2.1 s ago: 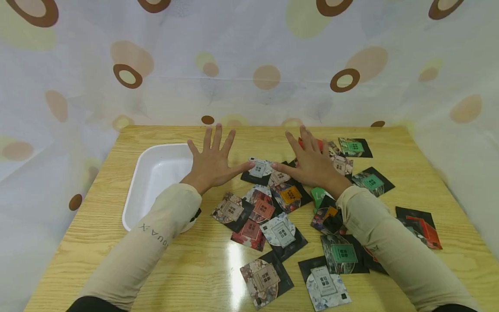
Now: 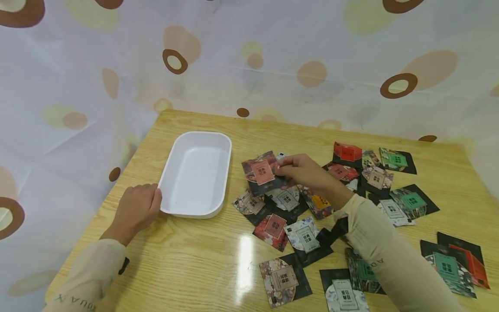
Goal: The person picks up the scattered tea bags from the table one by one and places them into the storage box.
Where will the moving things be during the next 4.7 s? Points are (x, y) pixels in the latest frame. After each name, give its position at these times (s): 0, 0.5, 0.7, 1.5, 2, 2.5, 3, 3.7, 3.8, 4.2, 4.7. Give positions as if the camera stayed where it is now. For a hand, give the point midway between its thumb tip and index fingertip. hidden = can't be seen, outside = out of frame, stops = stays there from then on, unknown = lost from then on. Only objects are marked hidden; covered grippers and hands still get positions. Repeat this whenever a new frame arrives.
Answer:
salmon-red and black tea bag: (263, 173) (202, 186) (195, 188) (182, 195) stops
beige and black tea bag: (252, 206) (252, 206) (252, 206) (249, 203) (251, 198) (252, 178) (212, 176) (201, 197) stops
right hand: (279, 170) (215, 184) (208, 186) (260, 193) (261, 195) (264, 170) (224, 162) (224, 174) (234, 176) (276, 205) (278, 213)

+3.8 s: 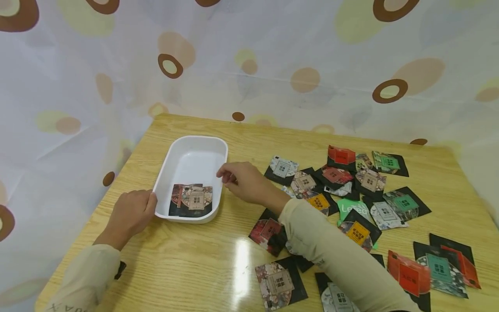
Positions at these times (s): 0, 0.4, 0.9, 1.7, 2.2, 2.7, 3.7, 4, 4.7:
dark red and black tea bag: (268, 232) (268, 232) (265, 233) (245, 180) (198, 173) (192, 172) stops
white and black tea bag: (296, 241) (296, 241) (296, 241) (296, 241) (296, 241) (296, 241) (301, 244) (301, 243) (284, 235)
right hand: (230, 180) (272, 207) (274, 216) (264, 168) (219, 161) (223, 154) (314, 237) (311, 238) (298, 225)

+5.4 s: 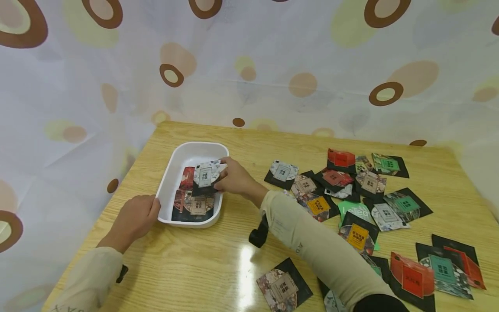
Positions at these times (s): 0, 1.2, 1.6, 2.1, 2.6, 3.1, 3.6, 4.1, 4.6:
white and black tea bag: (208, 177) (202, 189) stops
beige and black tea bag: (284, 287) (284, 287) (281, 291) (280, 284) (256, 220) (220, 173) (200, 166) (194, 169) (194, 169)
right hand: (225, 172) (274, 253) (279, 275) (284, 272) (267, 216) (234, 174) (217, 169) (273, 174) (294, 209)

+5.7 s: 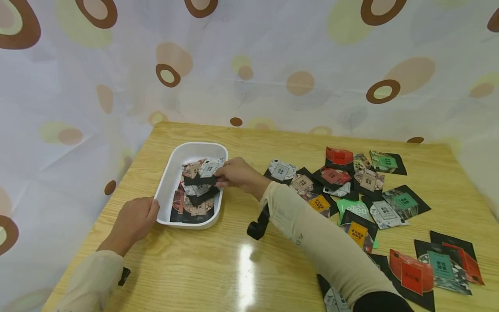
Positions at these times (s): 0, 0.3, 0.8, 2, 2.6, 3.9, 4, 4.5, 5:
white and black tea bag: (211, 171) (200, 170) (207, 168) stops
orange-label black tea bag: (319, 205) (319, 205) hidden (311, 207) (256, 186) (198, 207) stops
white and black tea bag: (281, 172) (281, 172) (281, 172) (281, 172) (281, 172) (281, 172) (281, 172) (270, 172) (255, 166)
right hand: (223, 174) (219, 164) (234, 145) (322, 204) (278, 185) (297, 170) (295, 171) (283, 175) (274, 163)

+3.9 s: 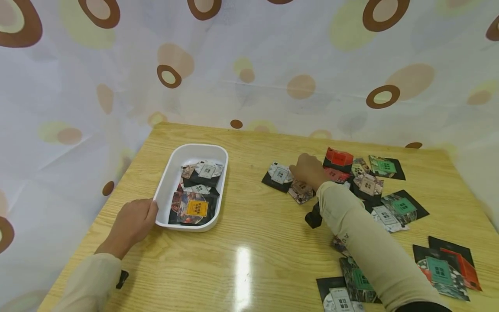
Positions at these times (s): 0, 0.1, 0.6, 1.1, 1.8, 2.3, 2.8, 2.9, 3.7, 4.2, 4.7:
white and black tea bag: (278, 176) (278, 176) (271, 175) (256, 169) (212, 150) (194, 177) (187, 178) (187, 178) (187, 178) (187, 178) hidden
beige and black tea bag: (302, 191) (302, 191) (302, 191) (302, 191) (302, 191) (302, 191) (302, 191) (301, 187) (277, 196) (212, 180) (194, 172)
right hand: (296, 173) (295, 174) (282, 177) (273, 166) (234, 158) (213, 178) (300, 168) (306, 172) (286, 179) (235, 166) (220, 164)

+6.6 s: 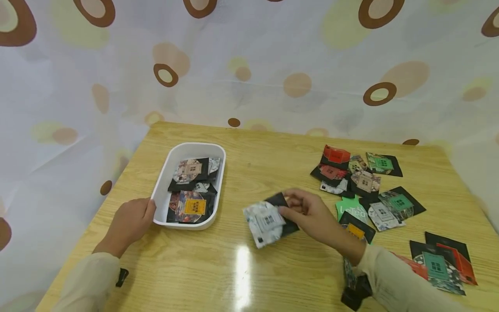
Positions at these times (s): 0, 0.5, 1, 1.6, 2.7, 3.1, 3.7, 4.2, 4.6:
white and black tea bag: (270, 221) (196, 187) stops
orange-label black tea bag: (356, 230) (356, 230) (356, 230) (348, 234) (347, 232) (293, 215) (201, 191) (178, 199) (178, 199)
right hand: (280, 204) (212, 175) (244, 175) (349, 217) (354, 220) (301, 204) (213, 184) (234, 176) (319, 179)

